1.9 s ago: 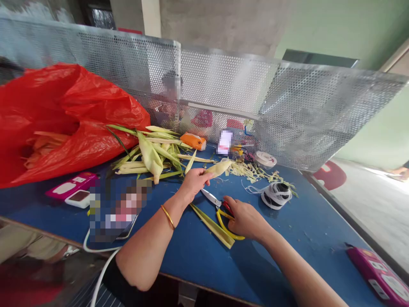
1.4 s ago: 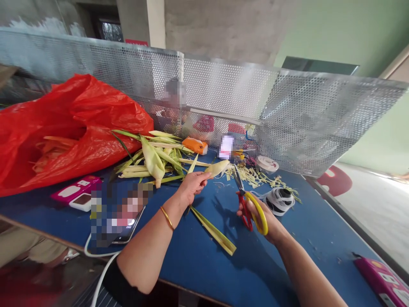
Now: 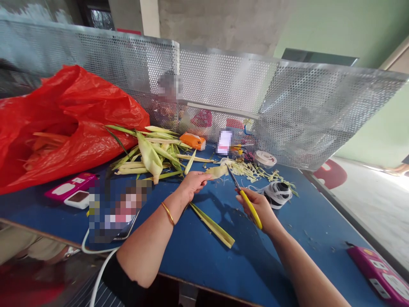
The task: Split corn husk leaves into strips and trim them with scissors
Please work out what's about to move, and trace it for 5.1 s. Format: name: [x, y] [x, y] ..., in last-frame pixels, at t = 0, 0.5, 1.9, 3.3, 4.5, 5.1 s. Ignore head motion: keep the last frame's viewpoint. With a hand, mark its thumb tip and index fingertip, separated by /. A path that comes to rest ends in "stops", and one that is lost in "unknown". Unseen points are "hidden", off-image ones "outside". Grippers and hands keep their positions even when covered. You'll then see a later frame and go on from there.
scissors with yellow and red handles: [243, 195] [254, 192] [243, 208] stops
pale yellow corn husk leaf: [217, 171] [212, 167] [233, 174] [225, 179] [228, 181] [252, 170]
left hand: [214, 175]/[211, 181] [210, 171]/[208, 177] [208, 166]/[205, 170] [232, 187]/[228, 191] [217, 184]/[215, 185] [209, 182]/[206, 182]
right hand: [233, 198]/[233, 191] [247, 187]/[244, 194] [235, 182]/[234, 187] [227, 189]/[228, 193] [238, 182]/[239, 187] [296, 171]/[298, 175]

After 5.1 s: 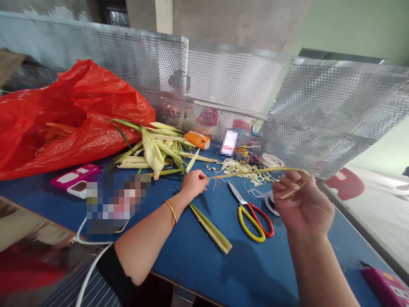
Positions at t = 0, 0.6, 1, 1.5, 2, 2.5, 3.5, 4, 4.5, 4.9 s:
pale yellow corn husk leaf: [256, 171] [227, 183] [224, 185] [214, 191] [201, 185] [192, 201] [188, 227] stops
narrow green corn husk leaf: [212, 230] [212, 230] [212, 230] [212, 230] [202, 223] [248, 183] [225, 184] [232, 203] [234, 190] [235, 193]
left hand: [210, 182]/[207, 181] [227, 188]/[224, 187] [231, 189]/[230, 191] [208, 171]/[213, 173] [185, 162]/[189, 163] [203, 169]/[201, 168] [228, 188]/[227, 190] [228, 199]/[224, 205] [228, 194]/[227, 198] [228, 196]/[227, 200]
right hand: [306, 176]/[308, 181] [234, 184]/[234, 189] [222, 191]/[225, 192] [219, 201]/[220, 208] [213, 225]/[214, 229] [248, 187]/[249, 186] [232, 188]/[233, 196] [232, 190]/[234, 196] [238, 186]/[242, 192] [263, 176]/[265, 181]

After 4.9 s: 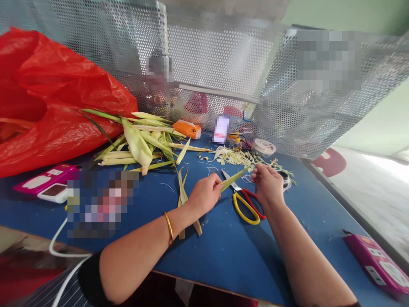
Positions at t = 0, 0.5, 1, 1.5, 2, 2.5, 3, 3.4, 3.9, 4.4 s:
narrow green corn husk leaf: [229, 182] [226, 181] [211, 191] [203, 190] [203, 187] [206, 192] [207, 190] [209, 180] [219, 170] [222, 171]
left hand: [221, 185]/[221, 189] [225, 184]/[225, 188] [218, 176]/[219, 181] [211, 173]/[211, 179] [209, 168]/[207, 174] [212, 171]/[210, 178] [209, 169]/[209, 175] [206, 162]/[207, 170] [223, 181]/[223, 184] [230, 181]/[222, 187]
right hand: [256, 162]/[258, 166] [233, 170]/[234, 177] [236, 174]/[233, 178] [251, 197]/[253, 206] [286, 176]/[270, 182] [244, 163]/[243, 166] [220, 164]/[222, 169] [211, 195]/[215, 203] [221, 183]/[223, 188] [221, 185]/[223, 189]

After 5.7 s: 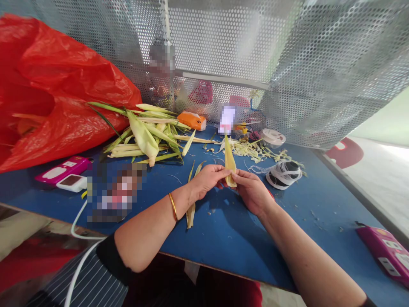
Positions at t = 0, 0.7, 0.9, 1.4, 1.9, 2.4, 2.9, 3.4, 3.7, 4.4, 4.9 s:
narrow green corn husk leaf: [229, 162] [230, 161] [230, 160] [233, 157] [239, 164] [233, 169] [239, 165] [239, 169] [236, 177] [236, 183] [240, 189]
left hand: [239, 169]/[230, 178] [238, 169]/[233, 176] [235, 169]/[229, 174] [228, 165]/[223, 172] [228, 170]/[225, 176] [223, 166]/[219, 172] [235, 170]/[230, 176] [235, 174]/[231, 179] [229, 167]/[225, 176] [229, 170]/[227, 176] [231, 172]/[229, 180]
right hand: [230, 173]/[230, 178] [233, 173]/[230, 173] [234, 173]/[232, 173] [237, 171]/[238, 174] [233, 171]/[235, 182] [242, 177]/[248, 188] [230, 183]/[230, 185] [232, 176]/[234, 183] [235, 175]/[238, 183] [232, 176]/[239, 184] [238, 167]/[240, 175]

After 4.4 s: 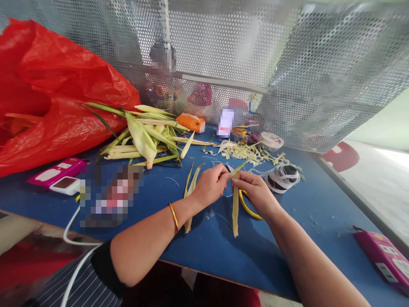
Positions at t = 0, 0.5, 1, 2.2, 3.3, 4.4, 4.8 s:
narrow green corn husk leaf: [235, 188] [239, 194] [252, 195] [226, 184] [219, 164] [215, 165] [214, 164]
left hand: [228, 173]/[226, 180] [230, 176]/[227, 184] [225, 171]/[223, 179] [237, 179]/[234, 186] [233, 167]/[233, 172] [214, 151]/[214, 159] [209, 150]/[208, 159]
right hand: [231, 180]/[238, 188] [237, 171]/[239, 179] [246, 172]/[247, 180] [259, 161]/[263, 156] [229, 176]/[230, 184] [226, 179]/[228, 182] [256, 163]/[251, 168]

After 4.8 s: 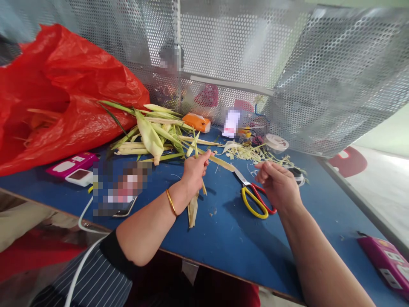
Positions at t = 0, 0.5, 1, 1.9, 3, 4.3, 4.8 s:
narrow green corn husk leaf: [219, 162] [221, 167] [223, 169] [221, 162] [225, 158] [225, 164] [230, 162]
left hand: [214, 149]/[213, 157] [221, 154]/[221, 160] [223, 158]/[223, 164] [237, 169]/[232, 175] [239, 168]/[230, 174] [234, 167]/[229, 168] [232, 163]/[229, 168]
right hand: [261, 163]/[255, 168] [227, 181]/[229, 169] [234, 176]/[230, 173] [232, 176]/[232, 181] [229, 176]/[231, 186] [224, 182]/[230, 190] [226, 180]/[229, 189]

